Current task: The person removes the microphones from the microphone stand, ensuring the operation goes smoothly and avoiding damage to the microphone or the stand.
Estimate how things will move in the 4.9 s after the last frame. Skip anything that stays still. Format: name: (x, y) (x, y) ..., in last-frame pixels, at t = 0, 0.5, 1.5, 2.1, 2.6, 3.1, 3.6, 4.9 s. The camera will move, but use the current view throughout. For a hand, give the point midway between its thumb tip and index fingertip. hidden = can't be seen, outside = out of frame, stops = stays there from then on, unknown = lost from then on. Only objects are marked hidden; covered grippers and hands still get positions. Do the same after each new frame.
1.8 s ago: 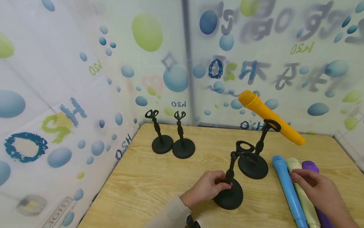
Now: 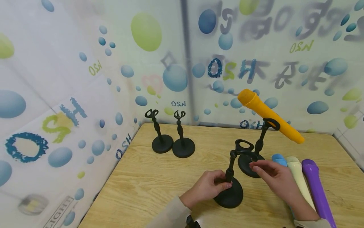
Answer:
right hand: (250, 165) (242, 166) (232, 168) (226, 172) (224, 172) (223, 172) (224, 172) (225, 170)

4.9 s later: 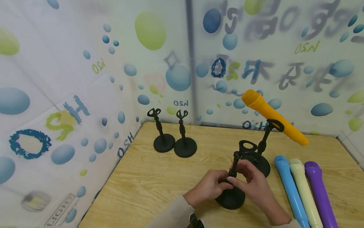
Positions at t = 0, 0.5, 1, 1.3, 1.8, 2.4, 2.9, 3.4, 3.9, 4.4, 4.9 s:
black microphone stand: (232, 175) (232, 177) (232, 177) (232, 178) (230, 176) (220, 170) (212, 168) (200, 162) (188, 159) (174, 156) (162, 155)
left hand: (231, 184) (232, 184) (233, 181) (232, 183) (229, 184) (220, 179) (212, 177) (201, 171) (189, 166) (175, 164) (163, 162)
right hand: (227, 170) (229, 172) (230, 172) (230, 173) (234, 172) (227, 169) (221, 167) (214, 167) (208, 168) (204, 169) (200, 170)

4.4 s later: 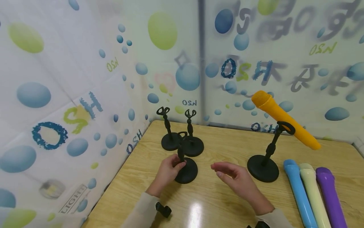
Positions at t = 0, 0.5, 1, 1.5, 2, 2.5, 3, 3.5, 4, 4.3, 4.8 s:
black microphone stand: (181, 155) (169, 153) (160, 152) (155, 149) (154, 145) stops
left hand: (182, 162) (170, 160) (162, 160) (157, 157) (156, 152) (155, 152) (157, 158) (173, 159) (189, 158) (201, 159) (221, 161)
right hand: (211, 169) (207, 170) (202, 170) unknown

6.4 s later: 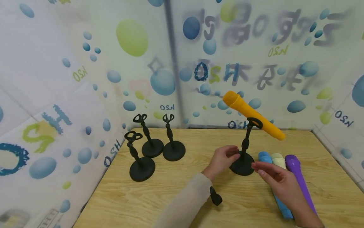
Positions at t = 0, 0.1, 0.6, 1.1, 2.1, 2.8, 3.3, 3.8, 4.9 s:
black microphone stand: (245, 145) (245, 145) (245, 145) (243, 147) (234, 153) (229, 157) (225, 161) (223, 163) (223, 164)
orange toy microphone: (254, 116) (254, 116) (254, 116) (251, 118) (241, 124) (234, 129) (230, 133) (227, 134) (227, 134)
left hand: (236, 151) (238, 150) (243, 152) (240, 154) (233, 159) (227, 164) (224, 168) (222, 170) (222, 170)
right hand: (254, 166) (254, 167) (254, 168) (254, 167) (255, 154) (251, 142) (240, 131) (230, 128) (212, 131)

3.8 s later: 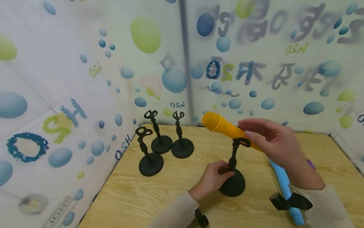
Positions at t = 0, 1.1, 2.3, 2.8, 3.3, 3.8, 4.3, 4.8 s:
orange toy microphone: (238, 134) (238, 134) (235, 133) (233, 131) (229, 130) (226, 128) (224, 128) (222, 127)
right hand: (241, 129) (223, 131) (219, 129) (216, 129) (213, 127) (211, 127) (209, 126) (207, 125)

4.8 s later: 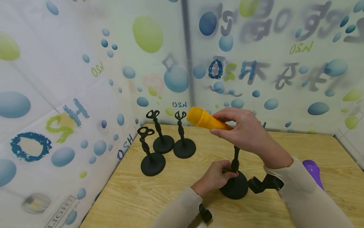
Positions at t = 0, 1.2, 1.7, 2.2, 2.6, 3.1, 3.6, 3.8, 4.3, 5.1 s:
orange toy microphone: (225, 128) (218, 125) (213, 121) (202, 121) (202, 119) (222, 122) (239, 126) (246, 128) (267, 133) (286, 148)
right hand: (209, 126) (202, 122) (196, 119) (186, 120) (186, 118) (204, 120) (221, 122) (230, 122) (250, 123) (272, 132)

